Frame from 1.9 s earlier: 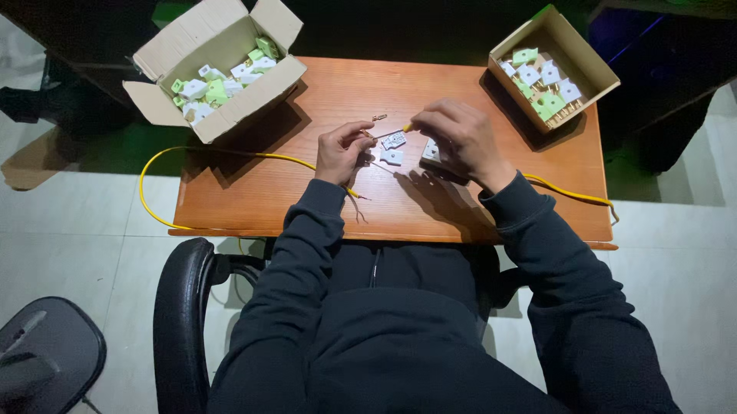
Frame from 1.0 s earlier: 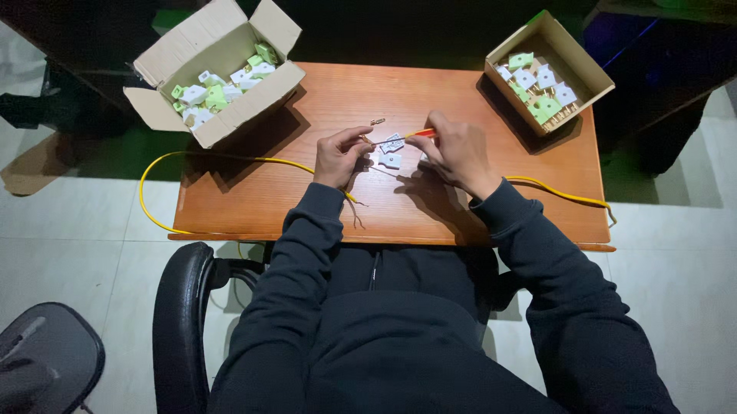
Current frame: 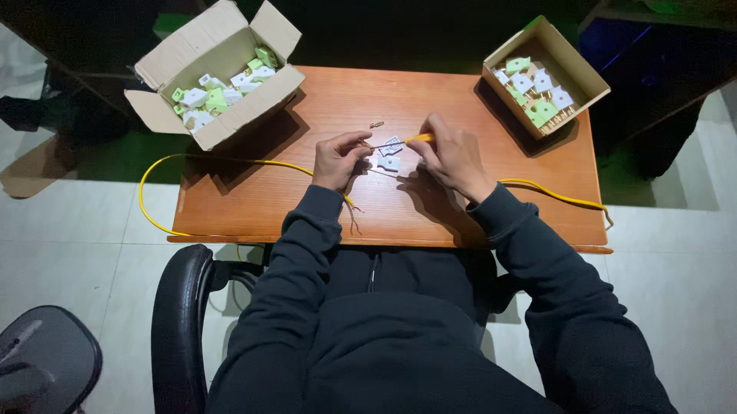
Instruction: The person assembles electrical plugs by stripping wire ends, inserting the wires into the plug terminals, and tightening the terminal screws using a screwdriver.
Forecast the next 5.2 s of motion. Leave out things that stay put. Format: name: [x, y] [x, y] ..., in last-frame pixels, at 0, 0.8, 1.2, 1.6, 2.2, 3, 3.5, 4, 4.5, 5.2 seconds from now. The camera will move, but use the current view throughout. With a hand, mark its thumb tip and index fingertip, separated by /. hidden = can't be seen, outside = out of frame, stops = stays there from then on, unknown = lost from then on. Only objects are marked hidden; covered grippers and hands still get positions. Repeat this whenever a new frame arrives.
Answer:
yellow and red screwdriver: [411, 140] [411, 141] [411, 143] [410, 144] [428, 121] [450, 124] [450, 124] [453, 126] [453, 126] hidden
brass plug pin: [366, 144] [366, 145] [365, 143] [366, 145] hidden hidden hidden [392, 137] stops
left hand: [373, 150]/[371, 133] [373, 152]/[373, 135] [373, 151]/[373, 133] [371, 150]/[371, 130] [363, 141]/[370, 124] [394, 140]/[408, 123] [388, 139]/[400, 119] [390, 156]/[394, 126] [379, 151]/[385, 130] [364, 126]/[368, 114]
right hand: [410, 142]/[423, 133] [408, 145]/[421, 134] [405, 146]/[425, 142] [403, 155]/[415, 133] [431, 126]/[441, 125] [456, 133]/[465, 129] [433, 134]/[433, 126] [401, 141]/[405, 141] [400, 138]/[401, 141] [409, 115]/[409, 111]

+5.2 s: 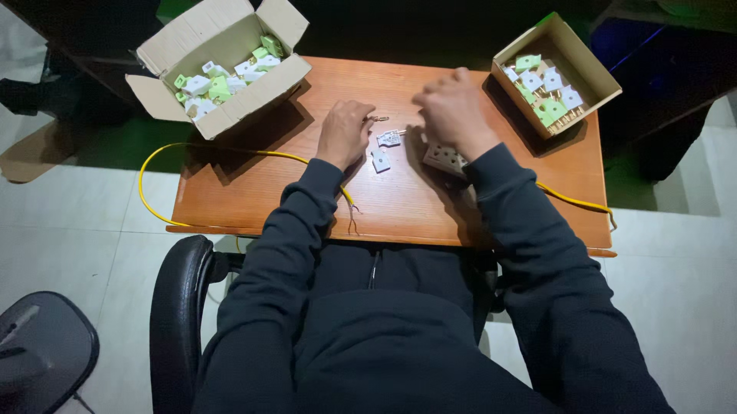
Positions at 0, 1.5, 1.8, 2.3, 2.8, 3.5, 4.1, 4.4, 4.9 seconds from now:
yellow and red screwdriver: hidden [480, 126] [464, 139] [417, 152] [413, 156] [424, 151] stops
white power strip with yellow cord: [447, 159] [478, 137] [482, 137] [490, 137] stops
brass plug pin: [378, 117] hidden hidden [373, 151] [370, 153] [382, 158] stops
left hand: [369, 121]/[374, 109] [343, 136]/[350, 123] [379, 148]/[383, 142] [368, 146]/[369, 146] [367, 149]/[363, 148] [387, 159]/[379, 153] stops
right hand: [415, 112]/[415, 108] [472, 150]/[485, 131] [446, 132]/[456, 132] [423, 155]/[421, 153] [419, 157]/[418, 158] [427, 153]/[435, 134] [424, 150]/[442, 140] [424, 149]/[445, 142] [418, 154]/[437, 136]

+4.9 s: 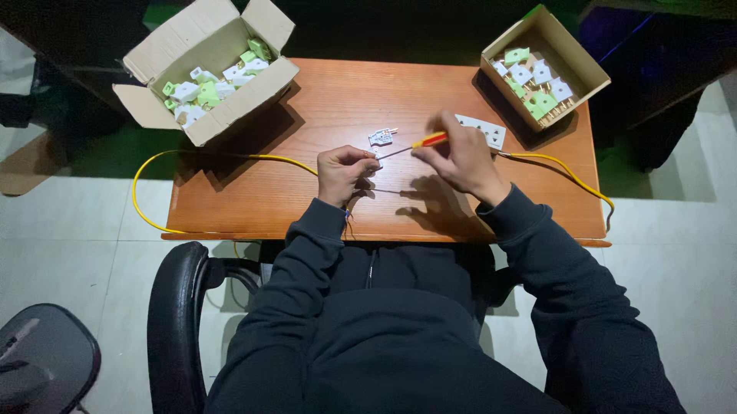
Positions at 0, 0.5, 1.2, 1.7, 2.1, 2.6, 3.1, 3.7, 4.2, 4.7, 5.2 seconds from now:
yellow and red screwdriver: [416, 146] [416, 144] [446, 137] [491, 121] [495, 127] [492, 135] [485, 137] [450, 144] hidden hidden hidden
white plug cover half: [375, 164] [375, 164] [375, 164] [375, 164] [375, 164] [375, 164] [375, 164] [375, 164] [375, 164] [374, 162] [381, 127]
brass plug pin: [374, 159] [374, 160] [378, 146] [394, 137] [388, 135] [390, 136] [389, 134] [389, 131] hidden hidden hidden
left hand: [380, 158]/[372, 152] [381, 158]/[373, 152] [389, 152]/[382, 143] [403, 145]/[400, 134] [389, 136]/[394, 136] [381, 141]/[387, 134] [379, 139]/[385, 134] [379, 135]/[385, 130] [372, 140]/[384, 125] [372, 166]/[372, 156] [375, 130]/[376, 122]
right hand: [409, 151]/[428, 132] [410, 156]/[427, 124] [417, 148]/[429, 134] [431, 124]/[450, 125] [436, 129]/[450, 126] [433, 138]/[449, 132] [436, 145]/[446, 137] [417, 153]/[421, 146] [391, 137]/[391, 131] [393, 139]/[389, 124] [400, 141]/[397, 124]

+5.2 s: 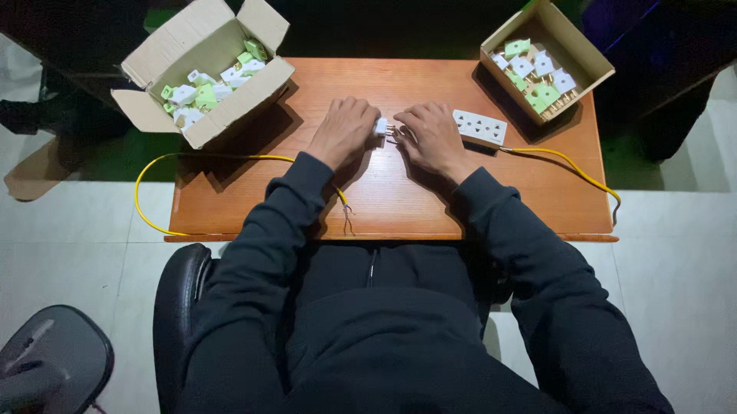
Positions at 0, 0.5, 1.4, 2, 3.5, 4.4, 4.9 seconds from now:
yellow and red screwdriver: hidden hidden [404, 150] [404, 150] [404, 150] [404, 150] [391, 161]
white plug base half: [380, 129] [384, 132] [387, 130] [385, 133] [347, 128] stops
white plug cover half: [380, 124] [383, 127] [387, 127] [385, 131] [347, 125] stops
left hand: [374, 128]/[374, 119] [374, 135]/[375, 124] [385, 137]/[376, 132] [385, 145]/[380, 128] [346, 127]/[349, 122] [355, 131]/[349, 120] [355, 132]/[351, 127]
right hand: [399, 138]/[397, 121] [399, 142]/[397, 125] [395, 135]/[390, 126] [397, 141]/[392, 124] [361, 147]/[367, 143] [359, 121]/[355, 124] [388, 162]/[389, 146]

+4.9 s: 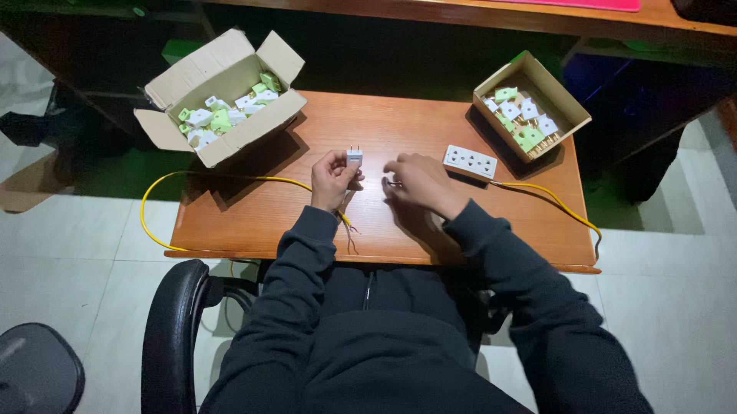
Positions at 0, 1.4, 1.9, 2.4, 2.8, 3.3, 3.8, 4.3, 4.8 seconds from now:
yellow and red screwdriver: [403, 185] [412, 183] [403, 185] [395, 193] [394, 190] [392, 192] [389, 180] [394, 183] [397, 181]
right hand: [387, 190]/[389, 176] [426, 182]/[427, 180] [402, 177]/[402, 177] [397, 192]/[393, 188] [389, 191]/[384, 180] [380, 185]/[386, 173] [385, 182]/[393, 166] [389, 181]/[398, 177] [385, 181]/[396, 160]

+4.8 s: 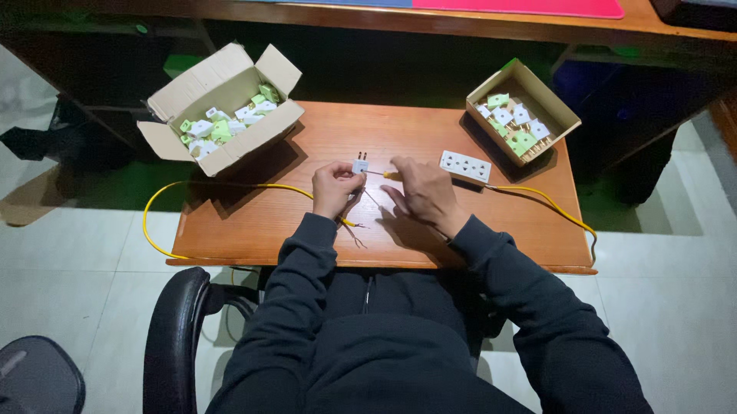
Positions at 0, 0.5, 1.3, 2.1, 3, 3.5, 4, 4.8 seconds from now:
right hand: [383, 185]/[393, 165] [384, 189]/[392, 170] [384, 189]/[391, 169] [387, 185]/[398, 182] [386, 188]/[400, 188] [385, 208]/[396, 201] [387, 194]/[393, 191] [389, 196]/[390, 186]

